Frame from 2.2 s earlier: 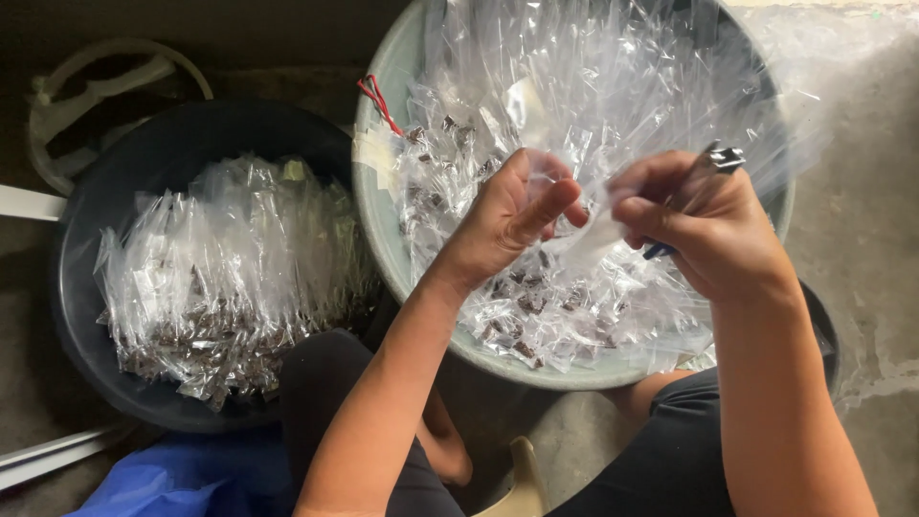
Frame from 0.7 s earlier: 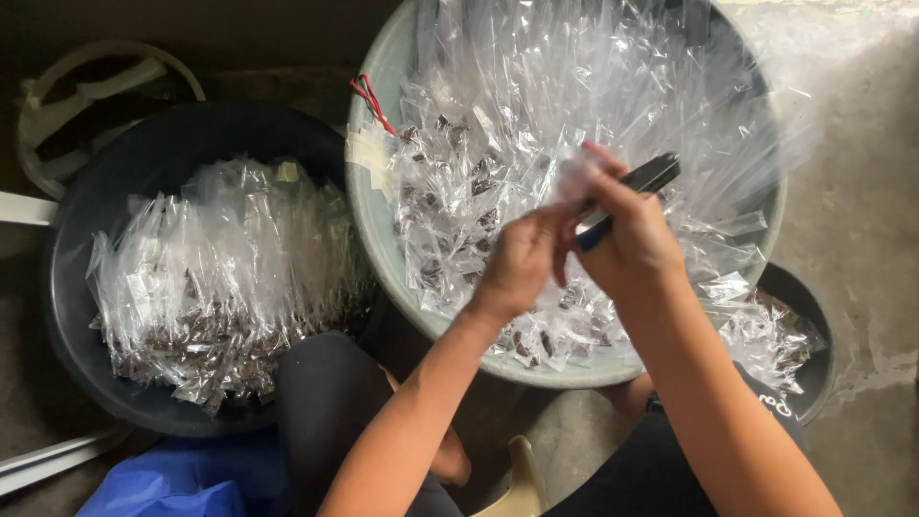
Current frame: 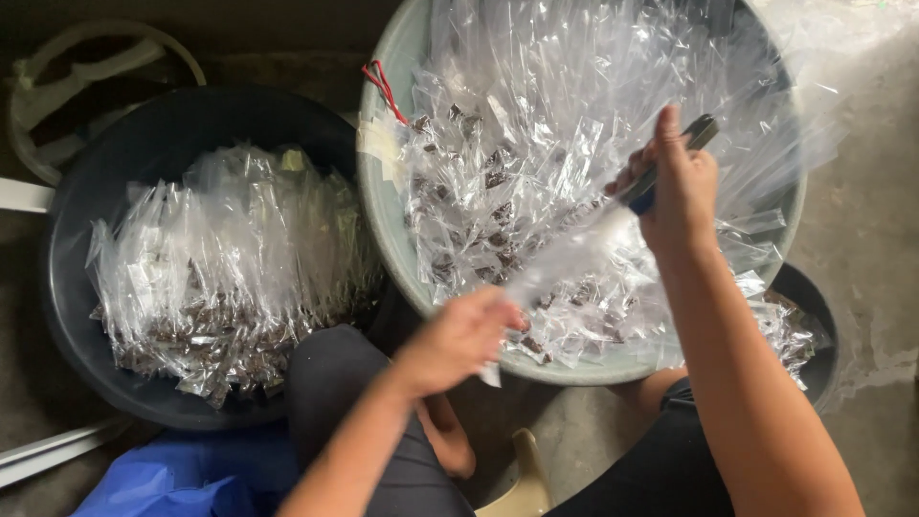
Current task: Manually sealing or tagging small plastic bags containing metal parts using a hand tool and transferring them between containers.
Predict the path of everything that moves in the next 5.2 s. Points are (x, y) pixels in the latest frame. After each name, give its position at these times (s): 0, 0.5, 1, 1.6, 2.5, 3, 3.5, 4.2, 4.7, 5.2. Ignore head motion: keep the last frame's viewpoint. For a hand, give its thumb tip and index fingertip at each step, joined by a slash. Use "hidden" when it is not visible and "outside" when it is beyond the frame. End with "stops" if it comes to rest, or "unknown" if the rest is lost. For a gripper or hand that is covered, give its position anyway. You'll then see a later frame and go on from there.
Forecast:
blue and metal stapler: (669, 162) (638, 140) (724, 134) (711, 165) (688, 173) (704, 174) (897, 196) (843, 177) (736, 181) (714, 175)
bunch of clear plastic packets: (538, 280) (185, 279) hidden hidden hidden hidden hidden hidden hidden hidden
bunch of clear plastic packets: hidden hidden hidden (484, 88) (590, 199) (611, 223) (725, 234) (687, 199) (622, 219) (620, 233)
left hand: (504, 316)/(511, 309) (224, 290)/(170, 285) (570, 169)/(545, 142) (546, 100)/(556, 88) (592, 173)/(603, 179) (592, 220)/(614, 212) (569, 258)/(559, 268) (525, 138)/(531, 127) (594, 231)/(633, 185) (626, 233)/(640, 253)
right hand: (680, 108)/(655, 160) (601, 139)/(614, 146) (675, 119)/(677, 122) (643, 159)/(631, 135) (621, 170)/(617, 150) (639, 187)/(611, 140) (833, 165)/(846, 164) (745, 172)/(761, 157) (664, 185)/(640, 142) (630, 182)/(647, 176)

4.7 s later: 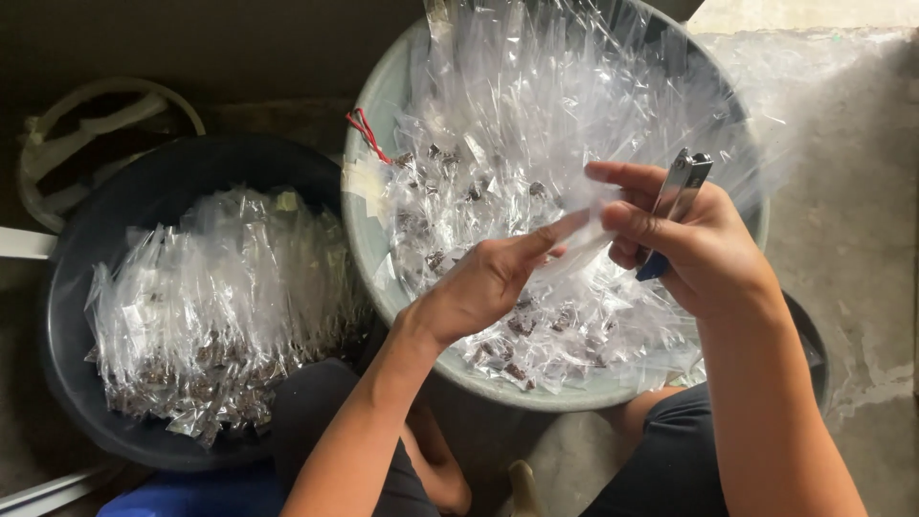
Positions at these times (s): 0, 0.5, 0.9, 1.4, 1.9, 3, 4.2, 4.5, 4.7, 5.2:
blue and metal stapler: (676, 208) (661, 203) (615, 215) (629, 190) (688, 218) (712, 180) (645, 210) (609, 211) (568, 240) (640, 206)
bunch of clear plastic packets: (577, 247) (580, 260) (559, 247) (556, 294) (165, 319) hidden hidden hidden hidden hidden
bunch of clear plastic packets: hidden hidden hidden hidden hidden (546, 139) (542, 197) (528, 240) (503, 231) (542, 233)
left hand: (551, 259)/(584, 215) (582, 260)/(602, 277) (551, 235)/(573, 276) (561, 302)/(557, 325) (188, 344)/(162, 348) (548, 157)/(544, 158) (496, 175)/(476, 136) (486, 152)/(430, 129) (497, 165)/(504, 137) (526, 182)/(532, 167)
right hand: (611, 214)/(591, 176) (586, 211)/(602, 206) (580, 180)/(586, 172) (609, 147)/(606, 197) (651, 214)/(656, 217) (644, 171)/(648, 166) (581, 234)/(584, 221) (540, 232)/(543, 225) (523, 263)/(524, 250) (566, 218)/(573, 206)

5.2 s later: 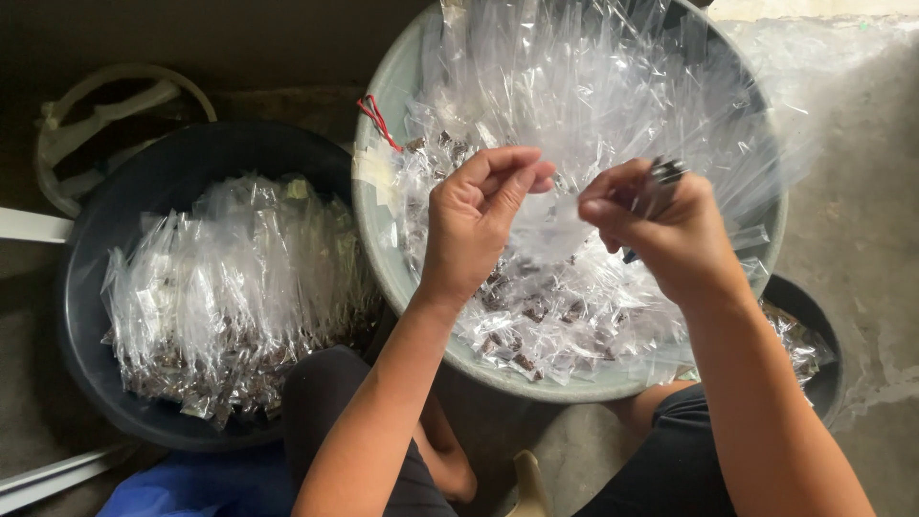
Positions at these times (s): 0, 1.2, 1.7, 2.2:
blue and metal stapler: (653, 200) (833, 175) (699, 187) (731, 184)
bunch of clear plastic packets: (553, 225) (684, 186) (596, 203) (608, 205)
left hand: (537, 174)/(544, 158) (555, 182)/(558, 181) (579, 190)/(570, 168) (568, 184)/(557, 169)
right hand: (577, 211)/(584, 199) (744, 161)/(760, 160) (632, 190)/(627, 141) (658, 192)/(648, 166)

